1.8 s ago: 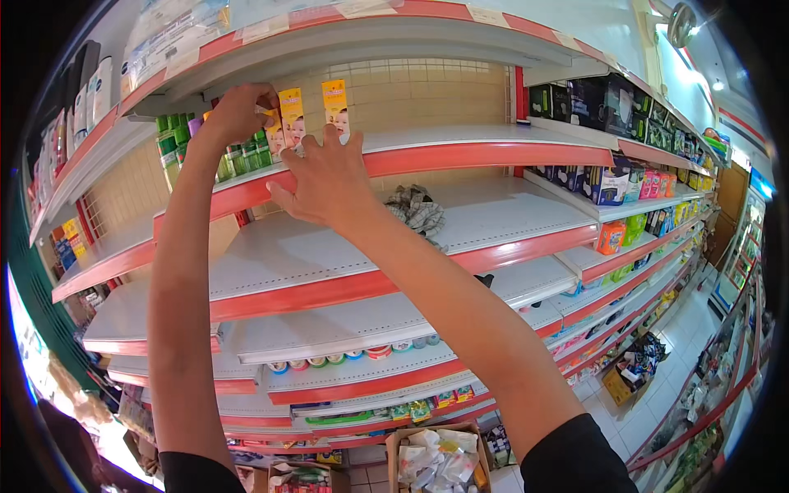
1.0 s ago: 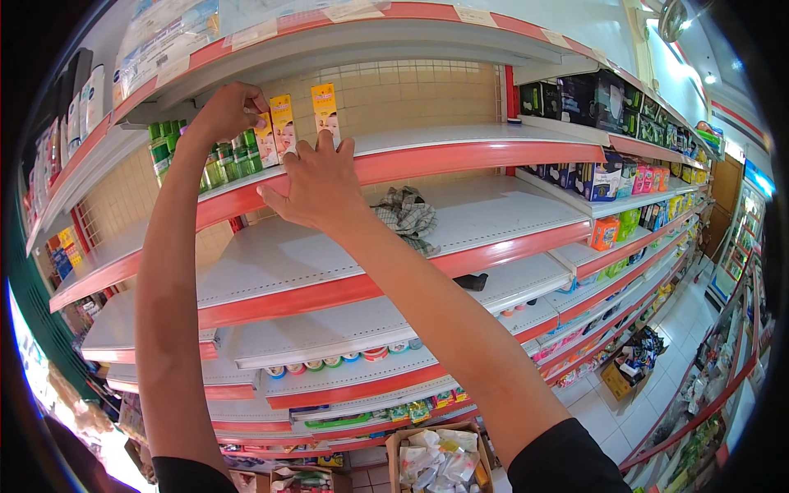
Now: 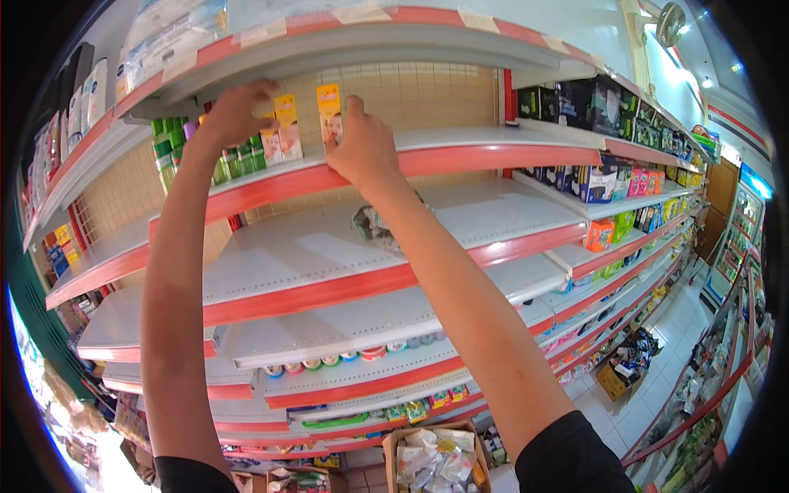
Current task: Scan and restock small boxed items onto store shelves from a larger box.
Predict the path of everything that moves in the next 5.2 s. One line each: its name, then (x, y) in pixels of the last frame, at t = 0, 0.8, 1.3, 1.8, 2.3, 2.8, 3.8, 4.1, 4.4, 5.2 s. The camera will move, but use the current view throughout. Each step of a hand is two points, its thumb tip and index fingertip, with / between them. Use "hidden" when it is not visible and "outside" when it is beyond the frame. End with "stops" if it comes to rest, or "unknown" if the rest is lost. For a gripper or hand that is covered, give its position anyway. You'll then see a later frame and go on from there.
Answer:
white refill pouch with pink and green print: hidden (446, 470) (446, 470) (457, 470) (444, 458) (440, 454) (407, 459) stops
left hand: (272, 120)/(274, 90) (422, 480)/(423, 480) (450, 461)/(450, 453) (456, 482)/(463, 459) (440, 465)/(449, 445) (430, 455)/(442, 440) (402, 465)/(409, 449) (402, 466)/(409, 450) (407, 467)/(414, 451) (400, 474)/(406, 456)
right hand: (334, 136)/(350, 99) outside outside/(452, 492) outside (423, 458)/(422, 458) (423, 492)/(431, 485) (435, 487)/(434, 475) stops

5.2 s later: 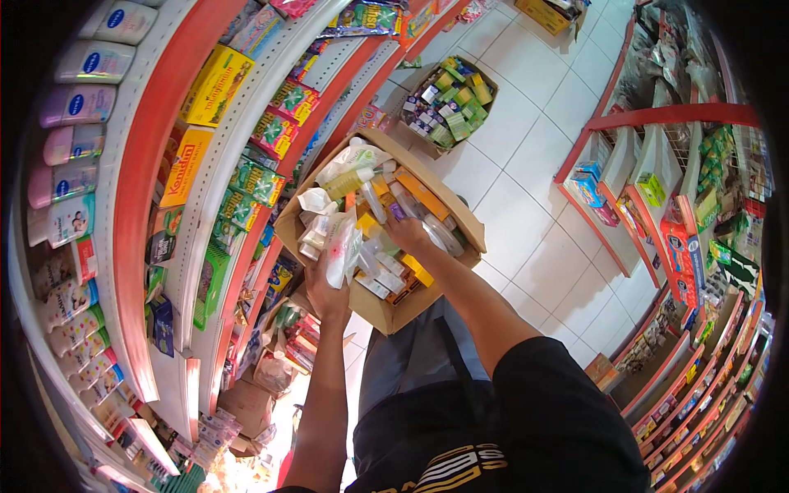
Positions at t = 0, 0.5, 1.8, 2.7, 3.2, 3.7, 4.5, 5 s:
large yellow baby-product carton: hidden hidden (397, 298) (55, 356) (75, 354) (222, 160) (232, 336) (124, 271)
grey-green checked cloth: hidden hidden hidden hidden (683, 448) (235, 484) hidden hidden
white refill pouch with pink and green print: (341, 250) (353, 247) (384, 247) stops
left hand: (341, 275)/(326, 248) (355, 268)/(341, 243) (370, 282)/(393, 277) (58, 373)/(30, 312) (103, 464)/(74, 205) (138, 319)/(192, 212) (244, 376)/(175, 295) (99, 292)/(100, 257)
right hand: (394, 234)/(388, 222) (409, 231)/(396, 213) (409, 336)/(386, 279) unknown

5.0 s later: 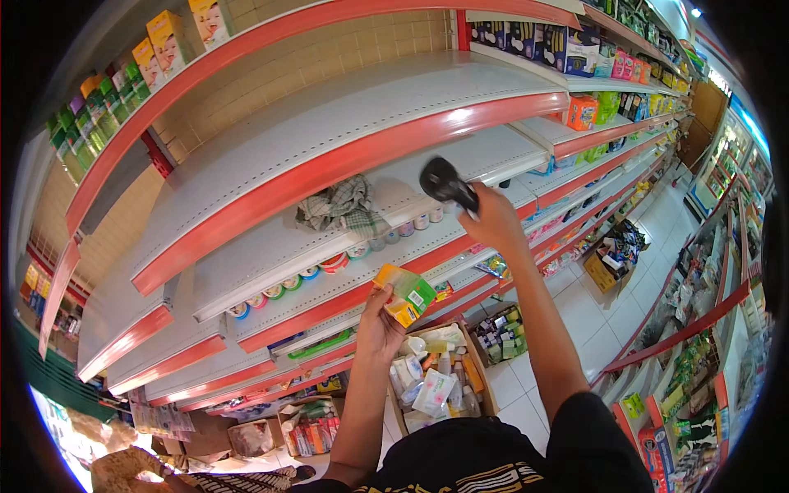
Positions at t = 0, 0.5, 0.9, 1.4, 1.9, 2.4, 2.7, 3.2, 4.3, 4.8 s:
yellow baby-product carton: (211, 21) (211, 21) (211, 21) (211, 21) (211, 21) (211, 21) (227, 20) (160, 18) (122, 89) (121, 81)
large yellow baby-product carton: (404, 295) (422, 287) (415, 290) (386, 297) (368, 268) outside outside outside (202, 24) (198, 18)
black barcode scanner: (450, 187) (499, 343) (505, 319) (406, 163) (414, 162) (414, 162) (414, 162) (414, 162) hidden hidden
left hand: (386, 289)/(388, 281) (414, 286)/(399, 268) (408, 296)/(389, 271) (374, 300)/(393, 274) (337, 269)/(338, 244) (206, 14)/outside outside unknown
right hand: (459, 213)/(463, 192) (482, 365)/(479, 357) (497, 338)/(488, 330) (415, 174)/(416, 146) (402, 217)/(398, 173) (327, 21)/outside (286, 5)/outside (221, 53)/(258, 9) (216, 57)/(235, 46) (210, 23)/(230, 12)

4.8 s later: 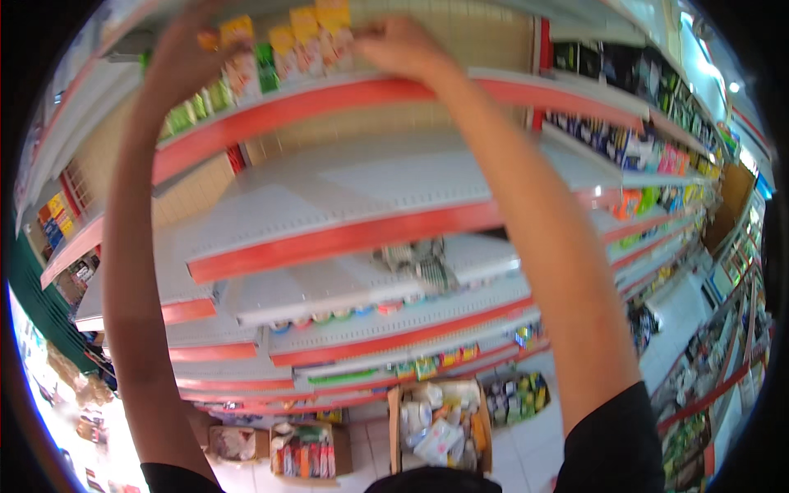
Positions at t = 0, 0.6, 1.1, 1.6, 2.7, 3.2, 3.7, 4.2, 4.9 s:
white refill pouch with pink and green print: (438, 442) (438, 442) (424, 448) (422, 445) (437, 448) stops
white bottle with blue label: hidden (432, 407) (414, 414) (424, 416) (430, 415) (445, 447) (450, 450) (450, 450) hidden
clear bottle with white cap: hidden hidden (456, 413) (456, 413) (456, 413) (456, 413) (462, 417) (457, 433) hidden
left hand: (240, 31)/(222, 4) (410, 428)/(408, 420) (417, 423)/(412, 403) (414, 434)/(412, 423) (413, 427)/(416, 421) (417, 430)/(417, 419) (424, 431)/(418, 420) (409, 438)/(402, 428) (408, 437)/(402, 426)
right hand: (350, 45)/(362, 41) (448, 455)/(449, 453) (423, 458)/(434, 458) (418, 453)/(423, 450) (421, 426)/(433, 418) (442, 461)/(450, 457) (449, 432)/(461, 424) (445, 459)/(452, 450) (441, 416)/(449, 418)

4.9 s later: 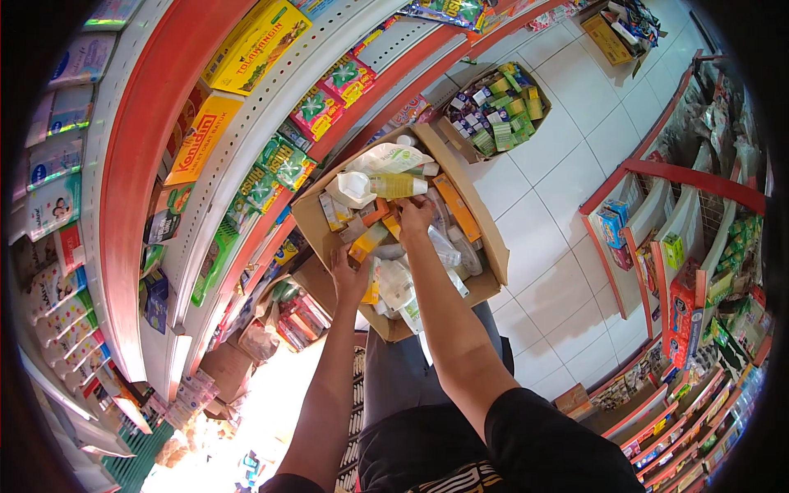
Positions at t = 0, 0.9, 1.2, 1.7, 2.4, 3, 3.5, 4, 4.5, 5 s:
yellow baby-product carton: (367, 242) (421, 291) (335, 289) (144, 308) (121, 436) (140, 426) (98, 413) (99, 391) (104, 334) (102, 330)
left hand: (369, 257)/(353, 245) (424, 311)/(406, 271) (361, 331)/(329, 262) (137, 311)/(133, 287) (121, 457)/(74, 359) (115, 419)/(103, 383) (106, 441)/(81, 369) (87, 400)/(83, 349) (73, 343)/(93, 278) (77, 355)/(94, 274)
right hand: (399, 197)/(412, 193) (437, 282)/(434, 277) (243, 374)/(175, 299) unknown

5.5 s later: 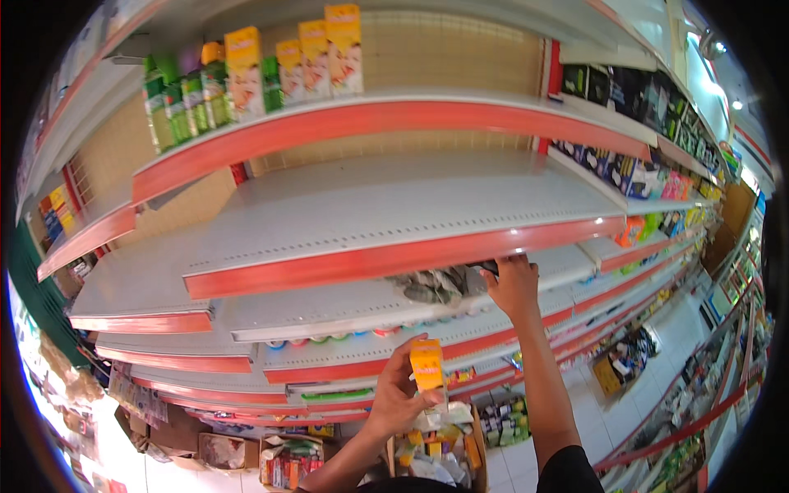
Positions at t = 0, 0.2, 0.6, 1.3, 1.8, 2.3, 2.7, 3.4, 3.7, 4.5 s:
yellow baby-product carton: (428, 373) (390, 319) (323, 82) (329, 47) (320, 50) (320, 50) (315, 49) stops
black barcode scanner: (491, 266) (469, 269) (478, 269) (502, 271) stops
left hand: (440, 395)/(418, 337) (421, 369)/(389, 280) (366, 107)/(310, 52) (330, 75)/(318, 62) (313, 92)/(306, 67) (315, 91)/(305, 65) (308, 89)/(298, 64) (279, 10)/(291, 10) (277, 29)/(283, 38) (321, 31)/(319, 31)
right hand: (483, 274)/(491, 250) (470, 269)/(477, 243) (457, 294)/(467, 272) (339, 104)/(344, 85) (333, 102)/(341, 89) (335, 101)/(339, 88) (332, 104)/(335, 89) (333, 106)/(338, 88) (334, 107)/(338, 89) (322, 115)/(332, 95)

